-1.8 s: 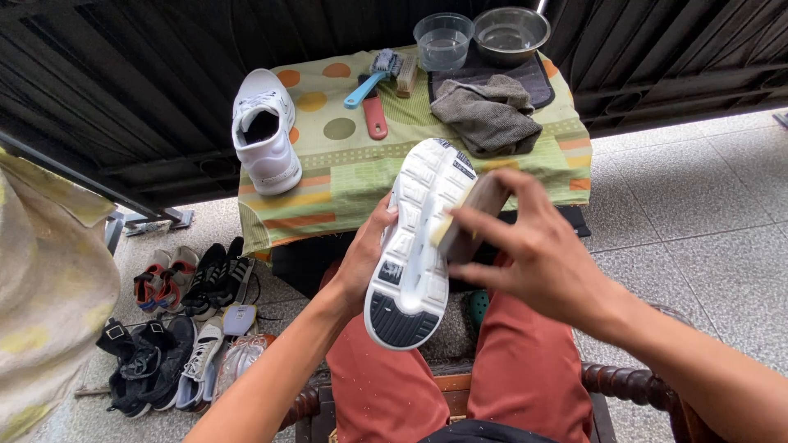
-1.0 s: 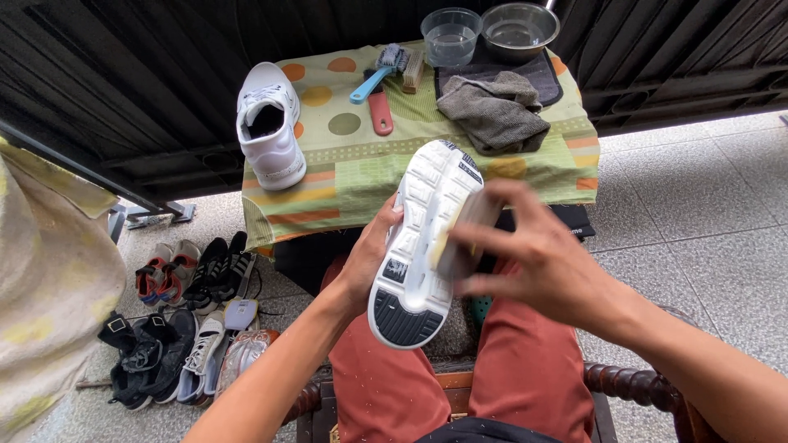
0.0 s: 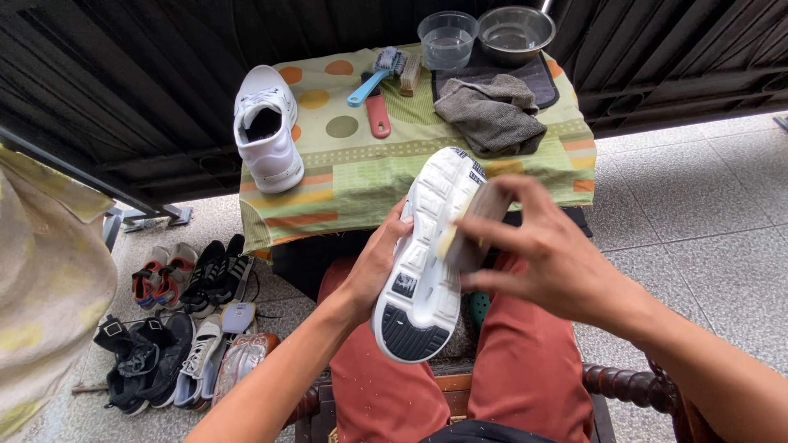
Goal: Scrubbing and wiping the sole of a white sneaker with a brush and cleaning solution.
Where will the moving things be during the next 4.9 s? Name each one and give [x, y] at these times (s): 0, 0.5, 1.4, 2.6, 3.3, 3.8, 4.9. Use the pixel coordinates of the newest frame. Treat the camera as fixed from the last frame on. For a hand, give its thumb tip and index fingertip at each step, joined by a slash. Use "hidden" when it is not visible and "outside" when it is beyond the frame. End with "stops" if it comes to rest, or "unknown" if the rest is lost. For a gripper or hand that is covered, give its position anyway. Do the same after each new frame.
dark wooden block brush with pale bristles: [477, 229] [471, 229] [476, 219] [484, 216] [467, 265] [472, 197] [477, 198]
left hand: [413, 220]/[433, 193] [407, 211]/[430, 186] [408, 216]/[427, 191] [412, 216]/[433, 197] [406, 217]/[423, 200] [409, 228]/[431, 207] [406, 235]/[410, 194]
right hand: [469, 292]/[455, 230] [462, 286]/[451, 222] [466, 276]/[458, 209] [470, 271]/[461, 209] [478, 330]/[438, 271] [458, 236]/[467, 176] [455, 237]/[471, 182]

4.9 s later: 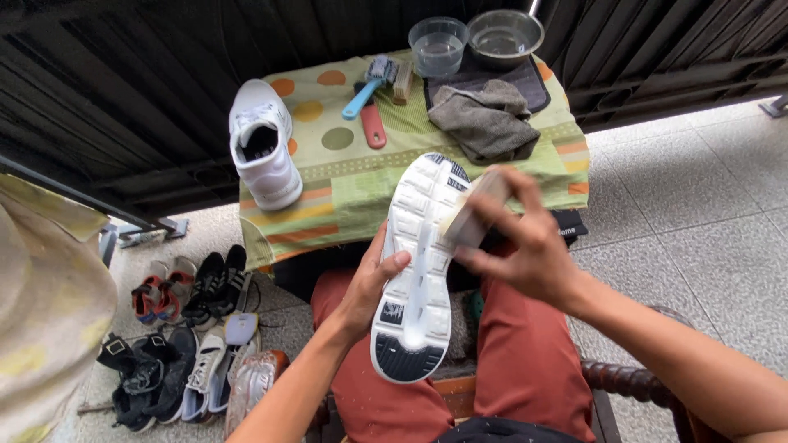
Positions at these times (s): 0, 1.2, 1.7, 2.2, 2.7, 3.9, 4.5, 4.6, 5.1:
white sneaker with black-tipped sole: [419, 268] [422, 277] [421, 281] [423, 280] [416, 273] [446, 291] [441, 289] [442, 291] [447, 304]
dark wooden block brush with pale bristles: [475, 213] [468, 226] [447, 290] [475, 221] [455, 268] [443, 311] [450, 284] [459, 265] [470, 250]
left hand: [408, 253]/[409, 209] [416, 262]/[415, 214] [413, 263]/[423, 227] [414, 261]/[422, 223] [403, 256]/[414, 225] [426, 255]/[436, 229] [417, 252]/[435, 228] [419, 254]/[432, 226] [427, 264]/[444, 233]
right hand: [455, 251]/[468, 198] [454, 270]/[457, 218] [451, 330]/[429, 287] [461, 271]/[461, 220] [455, 316]/[441, 272] [449, 362]/[424, 316] [449, 327]/[430, 282] [450, 316]/[443, 270] [458, 300]/[451, 249]

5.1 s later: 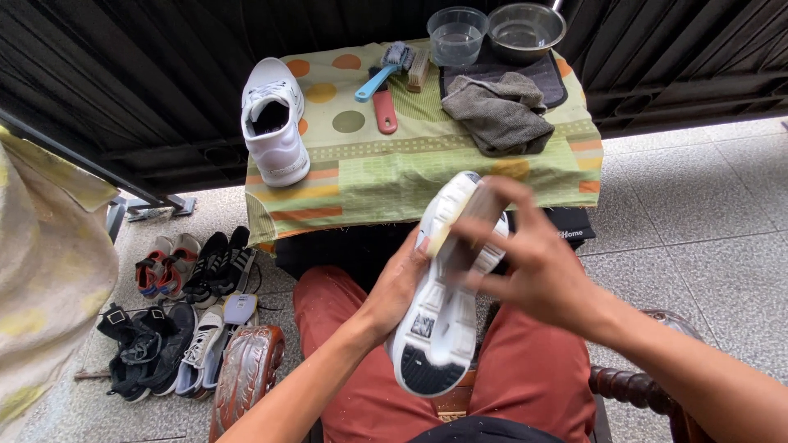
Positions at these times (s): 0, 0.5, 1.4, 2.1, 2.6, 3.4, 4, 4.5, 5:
white sneaker with black-tipped sole: [445, 285] [452, 289] [448, 295] [449, 289] [439, 272] [442, 277] [430, 272] [429, 267] [422, 248]
dark wooden block brush with pale bristles: [472, 231] [446, 289] [475, 223] [500, 177] [475, 201] [501, 174] [482, 204] [532, 107] [534, 9]
left hand: [427, 241]/[447, 215] [431, 239]/[454, 219] [447, 266]/[460, 223] [455, 283]/[455, 233] [459, 276]/[443, 206] [458, 288]/[443, 209] [439, 272]/[436, 221] [431, 266]/[427, 210] [422, 250]/[415, 197]
right hand: [456, 283]/[453, 228] [451, 344]/[420, 297] [469, 275]/[456, 220] [479, 219]/[485, 170] [462, 247]/[464, 190] [484, 197]/[495, 157] [468, 236]/[475, 189] [513, 130]/[536, 82] [510, 18]/outside

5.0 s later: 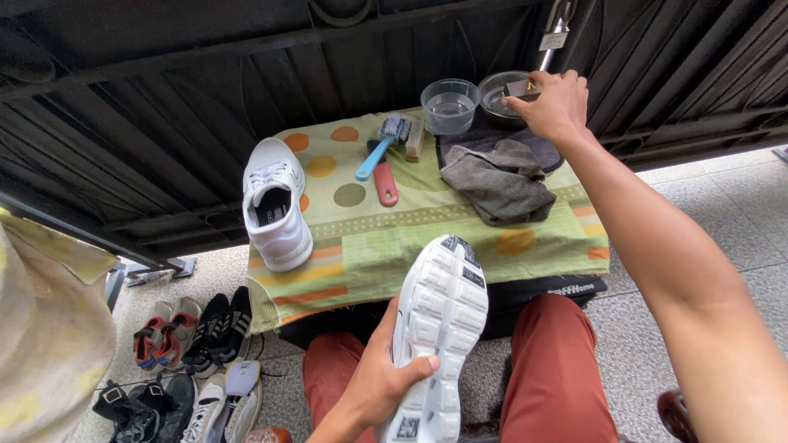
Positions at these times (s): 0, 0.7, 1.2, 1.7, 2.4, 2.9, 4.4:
white sneaker with black-tipped sole: [436, 351] [426, 330] [414, 340] [411, 353] [425, 350] [413, 344] [423, 355]
dark wooden block brush with pale bristles: [523, 89] [511, 92] [522, 69] [467, 278] [461, 345] [462, 334] [457, 380]
left hand: [437, 359]/[423, 289] [426, 346]/[412, 282] [406, 326]/[408, 283] [404, 321]/[415, 282] [413, 330]/[421, 289] [396, 323]/[411, 287] [408, 331]/[423, 292]
right hand: [502, 98]/[529, 78] [497, 106]/[514, 86] [502, 73]/[527, 58] [454, 320]/[458, 263] [453, 386]/[442, 334] [454, 382]/[449, 334] [463, 427]/[444, 379]

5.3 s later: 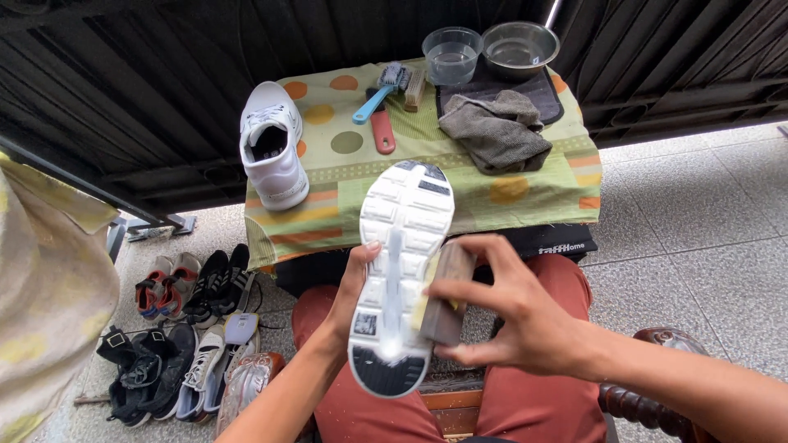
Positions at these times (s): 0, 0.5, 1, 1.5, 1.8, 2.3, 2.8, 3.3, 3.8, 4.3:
white sneaker with black-tipped sole: [399, 278] [395, 276] [429, 302] [427, 300] [422, 298] [411, 291] [432, 310] [434, 313] [441, 317] [433, 307]
dark wooden block brush with pale bristles: [445, 294] [448, 298] [497, 189] [487, 200] [490, 200] [460, 269] [498, 198] [498, 191] [480, 226] [488, 211]
left hand: [378, 246]/[444, 244] [376, 243]/[431, 236] [422, 287]/[437, 239] [423, 297]/[433, 234] [417, 290]/[426, 230] [404, 269]/[420, 229] [428, 295]/[433, 226] [431, 301]/[433, 225] [445, 308]/[443, 235] [432, 295]/[425, 224]
right hand: [442, 353]/[429, 292] [454, 360]/[433, 300] [480, 231]/[482, 180] [475, 243]/[473, 191] [473, 238]/[477, 188] [454, 318]/[441, 269] [478, 238]/[485, 189] [482, 222]/[487, 179] [463, 261]/[469, 214] [476, 246]/[475, 203]

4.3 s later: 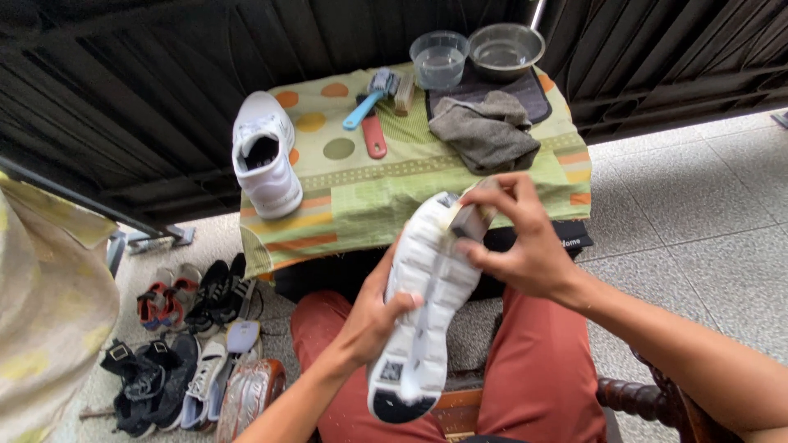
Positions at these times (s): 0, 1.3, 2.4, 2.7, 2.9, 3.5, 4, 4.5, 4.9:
white sneaker with black-tipped sole: [424, 308] [436, 318] [428, 316] [421, 309] [418, 305] [426, 305] [431, 301] [430, 299] [422, 298]
dark wooden block brush with pale bristles: [474, 212] [471, 213] [456, 241] [457, 226] [440, 268] [422, 313] [425, 320] [433, 289] [424, 306]
left hand: [420, 296]/[414, 227] [445, 309]/[434, 234] [435, 313]/[420, 233] [419, 285]/[411, 223] [393, 249]/[412, 214] [398, 251]/[412, 222] [412, 252]/[413, 223] [416, 258]/[415, 225] [403, 252]/[410, 223]
right hand: [463, 247]/[462, 204] [457, 248]/[456, 202] [450, 284]/[443, 236] [446, 271]/[440, 214] [430, 307]/[422, 255] [429, 356]/[395, 320] [434, 371]/[394, 326] [423, 332]/[400, 289] [426, 352]/[398, 305]

